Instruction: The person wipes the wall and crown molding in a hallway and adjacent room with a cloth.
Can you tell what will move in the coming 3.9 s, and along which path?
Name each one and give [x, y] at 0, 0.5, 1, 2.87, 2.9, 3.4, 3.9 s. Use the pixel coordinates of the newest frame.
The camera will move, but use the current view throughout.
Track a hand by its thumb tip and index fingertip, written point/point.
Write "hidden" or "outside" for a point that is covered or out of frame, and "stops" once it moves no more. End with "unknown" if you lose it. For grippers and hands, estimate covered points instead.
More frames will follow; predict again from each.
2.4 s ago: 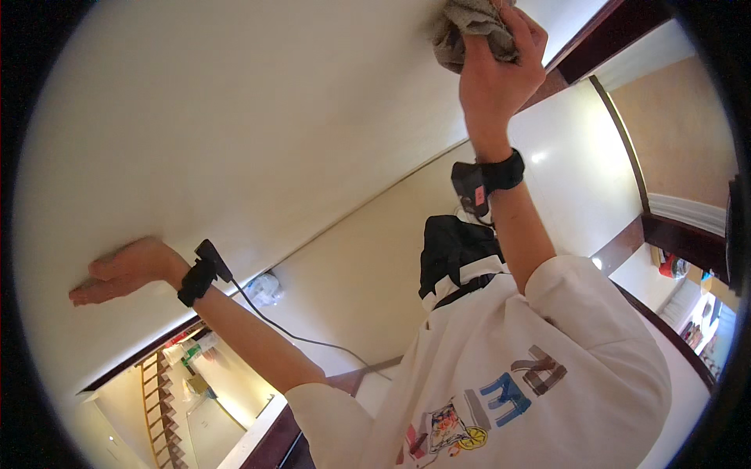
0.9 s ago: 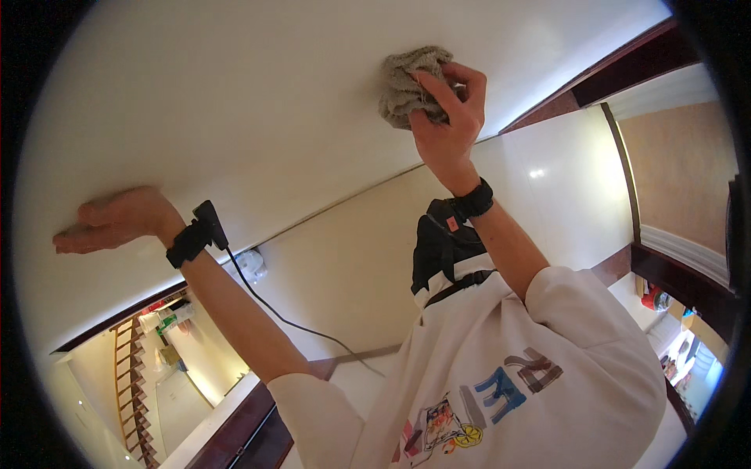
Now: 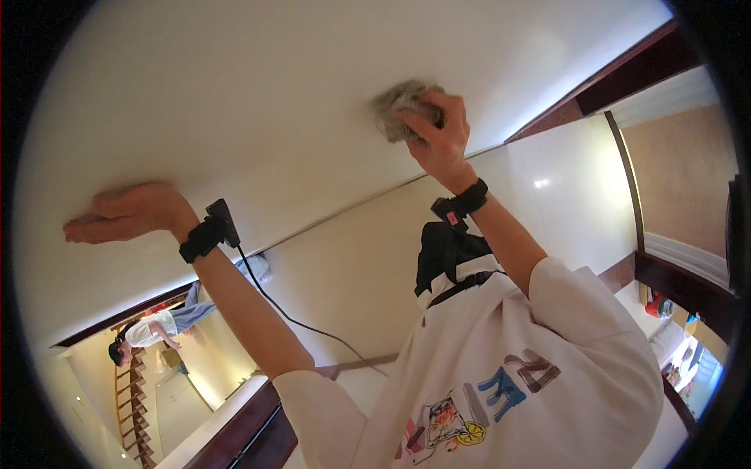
gray-brown cleaning cloth: [406, 109] [535, 67] [542, 40] [432, 140] [435, 142] [493, 194] [491, 194]
left hand: [92, 204]/[68, 228] [98, 203]/[67, 225] [99, 205]/[70, 218] [93, 200]/[76, 217] [96, 199]/[77, 218] [439, 173]/[442, 169] [445, 213]/[440, 200]
right hand: [411, 127]/[399, 114] [536, 74]/[554, 63] [543, 58]/[557, 28] [439, 140]/[445, 123] [444, 141]/[447, 125] [509, 188]/[500, 172] [550, 181]/[541, 171]

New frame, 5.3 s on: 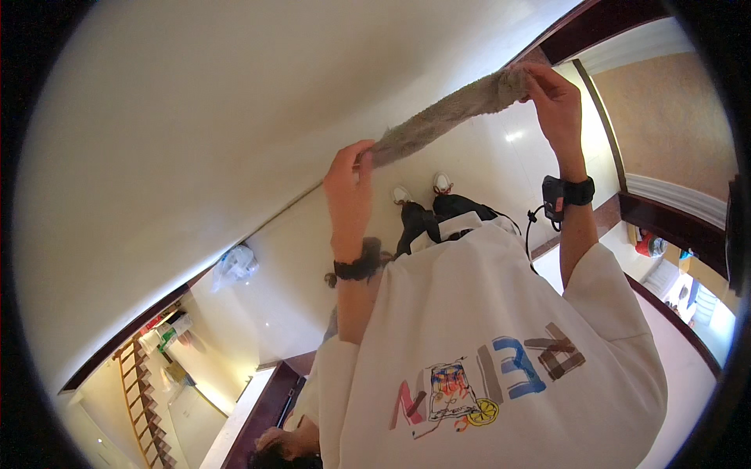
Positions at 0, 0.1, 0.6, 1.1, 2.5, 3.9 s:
gray-brown cleaning cloth: [446, 113] [445, 114] [428, 110] [415, 150] [412, 183] [429, 160]
left hand: [367, 154]/[372, 143] [366, 156]/[370, 146] [327, 164]/[330, 155] [333, 214]/[333, 204] [411, 209]/[404, 207] [439, 161]/[456, 147]
right hand: [523, 79]/[516, 64] [525, 76]/[520, 64] [528, 66]/[518, 56] [506, 72]/[495, 61] [407, 164]/[411, 162] [473, 179]/[463, 169]

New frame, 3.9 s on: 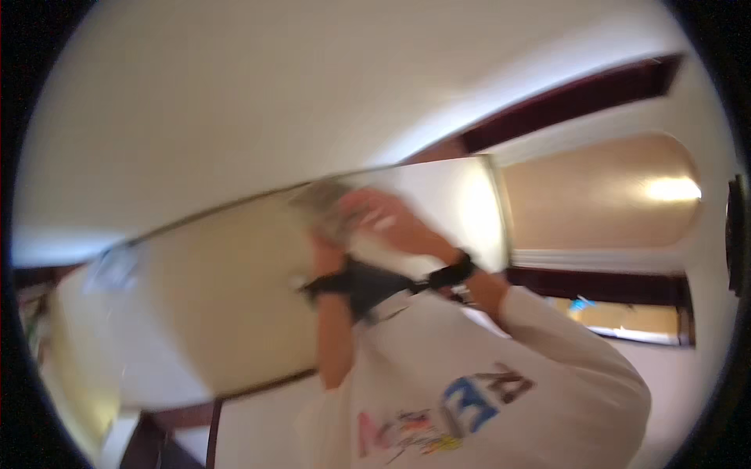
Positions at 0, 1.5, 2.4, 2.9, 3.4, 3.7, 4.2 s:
gray-brown cleaning cloth: [326, 208] [476, 322] [536, 289] [525, 282] [543, 267] [560, 239] [572, 212]
left hand: [332, 214]/[352, 204] [481, 330]/[461, 331] [549, 286]/[534, 297] [538, 282]/[525, 291] [553, 255]/[544, 259] [567, 217]/[563, 228] [580, 216]/[572, 201]
right hand: [366, 230]/[359, 219] [442, 439]/[426, 458] outside outside [453, 405]/[451, 404] [508, 354]/[506, 350] [526, 348]/[525, 344]

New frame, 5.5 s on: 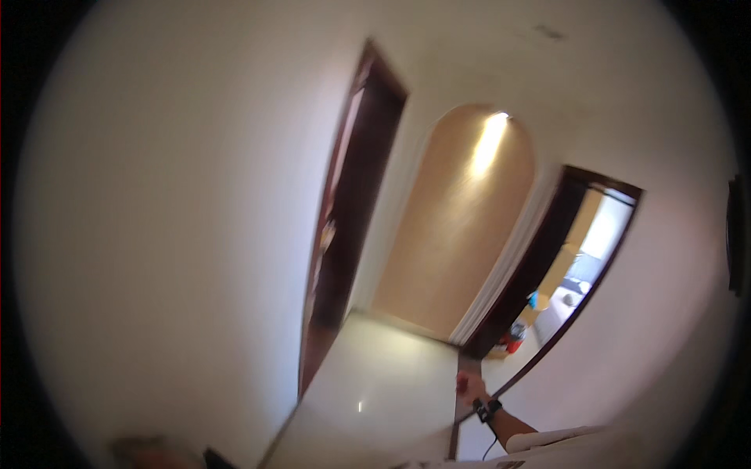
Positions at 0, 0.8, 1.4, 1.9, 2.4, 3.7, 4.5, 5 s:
gray-brown cleaning cloth: [138, 449] [213, 394] [292, 394] [338, 395] [290, 330] [269, 333] [316, 320] [321, 309]
left hand: [131, 417]/[129, 423] [210, 387]/[184, 395] [280, 380]/[280, 373] [340, 422]/[324, 405] outside unknown
right hand: [460, 369]/[462, 373] [451, 379]/[447, 378] [319, 394]/[311, 388] [351, 385]/[326, 377] [263, 357]/[262, 346] [247, 365]/[249, 360] [286, 355]/[286, 353] [299, 330]/[298, 330]

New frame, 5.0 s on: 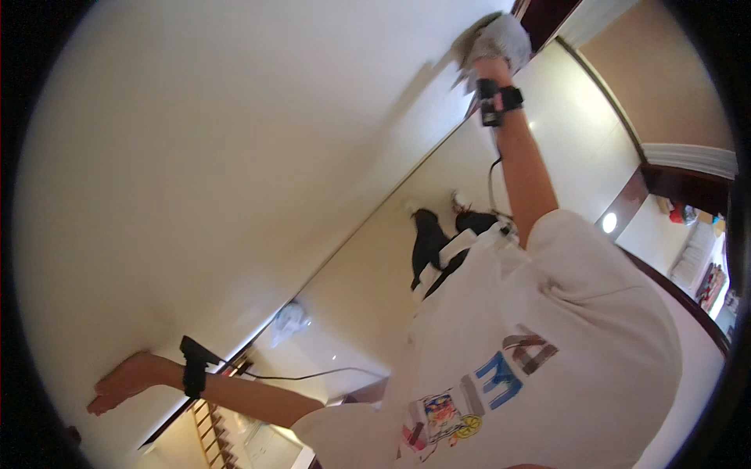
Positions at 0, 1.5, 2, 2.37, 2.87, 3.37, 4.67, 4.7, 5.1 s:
gray-brown cleaning cloth: [498, 47] [478, 71] [460, 47] [503, 109] [513, 131] [517, 127] [458, 170] [460, 169] [477, 154]
right hand: [461, 65]/[462, 64] [436, 62]/[438, 54] [444, 60]/[446, 51] [490, 100]/[490, 92] [498, 123]/[500, 113] [507, 126]/[513, 116] [450, 174]/[445, 166] [451, 173]/[447, 165] [472, 150]/[471, 144]

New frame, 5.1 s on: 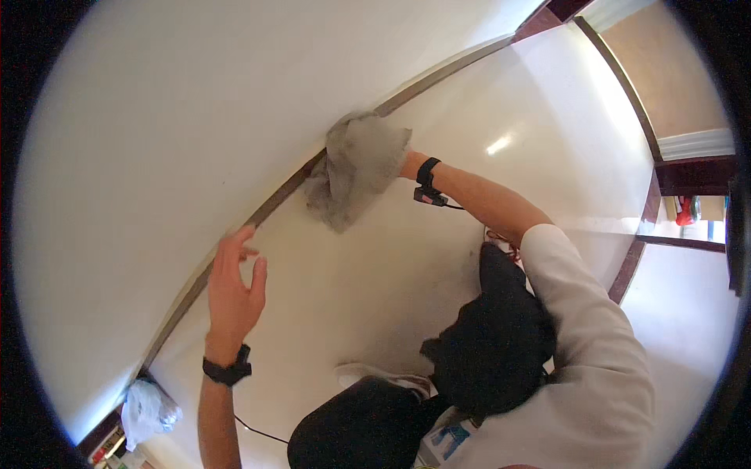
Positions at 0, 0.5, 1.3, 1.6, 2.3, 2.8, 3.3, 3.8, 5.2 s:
gray-brown cleaning cloth: [357, 164] [400, 117] [440, 97] [407, 87] [401, 96] [388, 96] [407, 81] [403, 76] [405, 74]
left hand: [256, 258]/[247, 231] [378, 141]/[374, 122] [382, 110]/[373, 109] [353, 103]/[339, 107] [364, 114]/[361, 120] [400, 122]/[381, 112] [414, 99]/[397, 86] [409, 100]/[396, 85] [344, 110]/[360, 95]
right hand: [346, 154]/[343, 140] [387, 112]/[381, 104] [451, 101]/[452, 73] [470, 70]/[460, 71] [424, 88]/[427, 78] [419, 102]/[411, 90] [440, 87]/[429, 76] [440, 80]/[430, 69] [377, 83]/[379, 66]

